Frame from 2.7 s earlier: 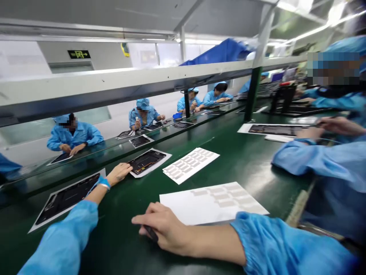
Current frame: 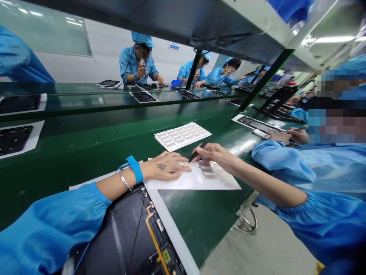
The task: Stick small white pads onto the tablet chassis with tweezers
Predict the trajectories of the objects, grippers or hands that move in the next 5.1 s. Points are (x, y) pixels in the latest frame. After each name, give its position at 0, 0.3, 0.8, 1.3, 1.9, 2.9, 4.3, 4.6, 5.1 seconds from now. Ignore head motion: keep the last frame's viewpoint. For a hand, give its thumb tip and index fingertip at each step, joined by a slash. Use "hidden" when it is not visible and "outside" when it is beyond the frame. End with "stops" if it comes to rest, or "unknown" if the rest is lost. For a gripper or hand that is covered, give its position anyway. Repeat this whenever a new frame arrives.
black tweezers: (198, 151) (198, 151) (198, 150) (211, 138) (128, 162) (125, 161) stops
small white adhesive pad: hidden hidden hidden (191, 150) (121, 185) stops
left hand: (180, 173)/(191, 173) (180, 173)/(191, 173) (180, 173)/(192, 173) (180, 176)/(190, 170) (104, 192)/(112, 186) stops
right hand: (194, 148)/(195, 155) (193, 148)/(195, 155) (194, 148)/(194, 156) (208, 137)/(204, 144) (119, 164)/(130, 168) (113, 163)/(127, 168) stops

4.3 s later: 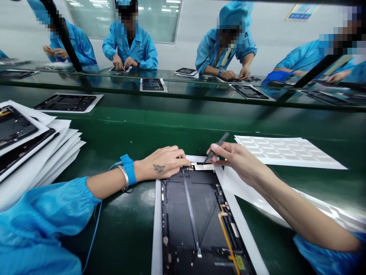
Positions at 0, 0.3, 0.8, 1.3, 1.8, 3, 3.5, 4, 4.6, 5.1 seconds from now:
black tweezers: (216, 148) (216, 149) (215, 149) (216, 149) (214, 157) (239, 156) (239, 156) (236, 158) (238, 157) (219, 162)
left hand: (180, 165)/(188, 166) (181, 165)/(188, 166) (180, 165)/(189, 166) (179, 164)/(192, 165) (177, 165)/(190, 166) (180, 167)/(193, 167) (180, 167)/(196, 167) (180, 168)/(196, 167) (190, 168)/(203, 168) (180, 168)/(192, 169)
right hand: (208, 144)/(212, 156) (207, 145)/(212, 158) (207, 145)/(211, 157) (208, 146)/(209, 156) (207, 158)/(203, 165) (231, 153)/(224, 158) (232, 153)/(224, 160) (228, 155)/(222, 161) (231, 154)/(221, 158) (213, 161)/(208, 169)

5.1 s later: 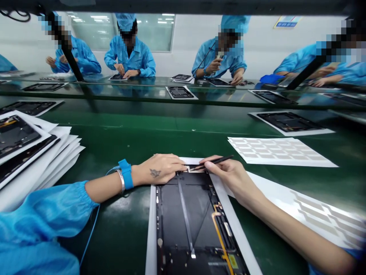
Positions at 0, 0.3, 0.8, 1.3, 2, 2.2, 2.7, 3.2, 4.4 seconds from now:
black tweezers: (210, 163) (212, 163) (229, 158) (253, 148) (205, 170) (217, 171) (228, 161) (299, 138) (228, 110)
black tablet chassis on white liner: (192, 220) (192, 220) (192, 220) (192, 220) (192, 220) (192, 220) (192, 220) (186, 138) (143, 111)
black tablet chassis on white liner: (289, 122) (289, 122) (289, 122) (289, 122) (289, 122) (289, 122) (289, 122) (289, 122) (254, 115)
left hand: (175, 170)/(187, 171) (176, 170)/(187, 171) (177, 169)/(186, 170) (198, 167)/(199, 165) (182, 163)/(192, 162) (182, 163)/(190, 162) (185, 163)/(181, 159) (152, 104)/(150, 108) (170, 146)/(175, 140)
right hand: (204, 161)/(201, 170) (203, 161)/(203, 169) (220, 157)/(217, 163) (240, 143)/(230, 148) (208, 178)/(192, 173) (209, 172)/(198, 168) (218, 158)/(210, 155) (290, 128)/(268, 133) (223, 116)/(226, 112)

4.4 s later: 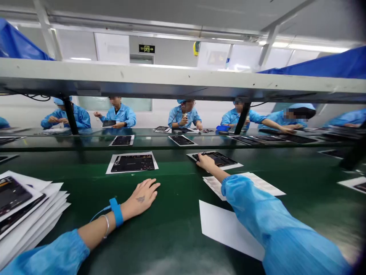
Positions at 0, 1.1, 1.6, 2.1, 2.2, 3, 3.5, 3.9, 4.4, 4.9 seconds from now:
black tweezers: (197, 156) (339, 219) (344, 251) (323, 238) (323, 239) (328, 239) (271, 220) (186, 195) (182, 201) (179, 199)
black tablet chassis on white liner: (215, 160) (162, 268) outside stops
small white adhesive pad: hidden hidden hidden hidden hidden (303, 253) (248, 233) (172, 213) (174, 223) (174, 221)
left hand: (156, 192)/(159, 185) outside outside/(307, 269) outside outside outside (171, 207)/(169, 209) (159, 212)/(155, 214) (159, 220)/(157, 224) (156, 219)/(161, 227)
right hand: (195, 161)/(197, 158) (325, 213)/(301, 210) (332, 244)/(315, 245) (308, 232)/(311, 244) (309, 232)/(313, 245) (320, 231)/(317, 240) (261, 213)/(256, 216) (178, 193)/(183, 202) (174, 199)/(181, 210) (171, 197)/(182, 210)

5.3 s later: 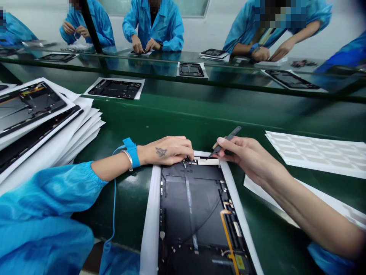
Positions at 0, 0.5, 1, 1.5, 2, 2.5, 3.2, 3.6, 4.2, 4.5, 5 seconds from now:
black tweezers: (224, 143) (224, 142) (224, 142) (226, 151) (221, 161) (238, 156) (248, 153) (249, 154) (247, 154) (245, 153) (241, 157)
left hand: (186, 155)/(190, 163) (186, 155)/(190, 163) (184, 155)/(196, 162) (184, 156)/(194, 161) (183, 156)/(192, 161) (184, 157)/(192, 162) (186, 159)/(200, 163) (186, 159)/(200, 164) (187, 159)/(200, 164) (186, 158)/(200, 163) (188, 154)/(201, 159)
right hand: (215, 138)/(222, 154) (215, 139)/(222, 154) (214, 139)/(220, 155) (218, 145)/(214, 152) (209, 159)/(204, 162) (225, 153)/(219, 159) (237, 149)/(231, 155) (240, 149)/(233, 156) (235, 150)/(231, 156) (239, 147)/(233, 153) (232, 155)/(221, 157)

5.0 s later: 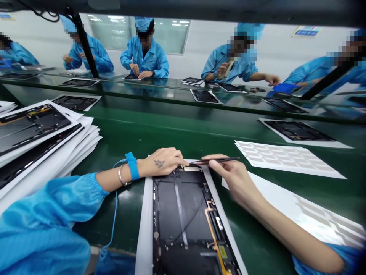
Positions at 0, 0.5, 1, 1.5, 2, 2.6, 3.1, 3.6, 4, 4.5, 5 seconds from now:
black tweezers: (214, 161) (205, 164) (221, 164) (240, 155) (213, 169) (204, 174) (230, 152) (237, 158) (244, 165) (221, 132) (232, 111)
black tablet chassis on white liner: (185, 217) (185, 217) (185, 217) (185, 217) (185, 217) (185, 217) (185, 213) (202, 187) (177, 105) (156, 106) (156, 106)
black tablet chassis on white liner: (300, 131) (300, 131) (300, 131) (300, 131) (300, 131) (300, 131) (300, 131) (300, 131) (300, 131) (300, 131) (254, 116)
small white adhesive pad: (192, 169) (192, 169) (192, 169) (192, 169) (192, 169) (192, 169) (192, 169) (188, 130) hidden hidden hidden
left hand: (177, 163)/(188, 166) (175, 161)/(184, 166) (176, 161)/(182, 167) (184, 166)/(185, 165) (189, 161)/(191, 159) (181, 161)/(188, 157) (182, 159)/(183, 156) (170, 126)/(165, 129) (155, 96)/(151, 92) (177, 142)/(181, 136) (178, 143)/(183, 137)
right hand: (208, 160)/(202, 162) (199, 162)/(194, 170) (211, 163)/(209, 171) (229, 150)/(221, 153) (207, 170)/(198, 163) (199, 170)/(190, 166) (221, 150)/(213, 147) unknown

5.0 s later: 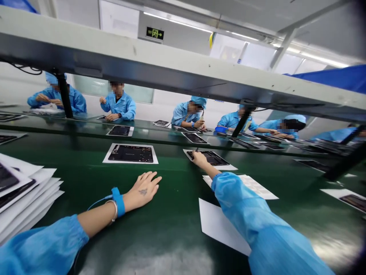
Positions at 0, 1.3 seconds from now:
black tweezers: (196, 151) (287, 215)
black tablet chassis on white liner: (210, 158) (178, 190)
left hand: (157, 186)/(161, 179) (169, 216)/(168, 208)
right hand: (190, 159)/(192, 156) (260, 213)/(255, 202)

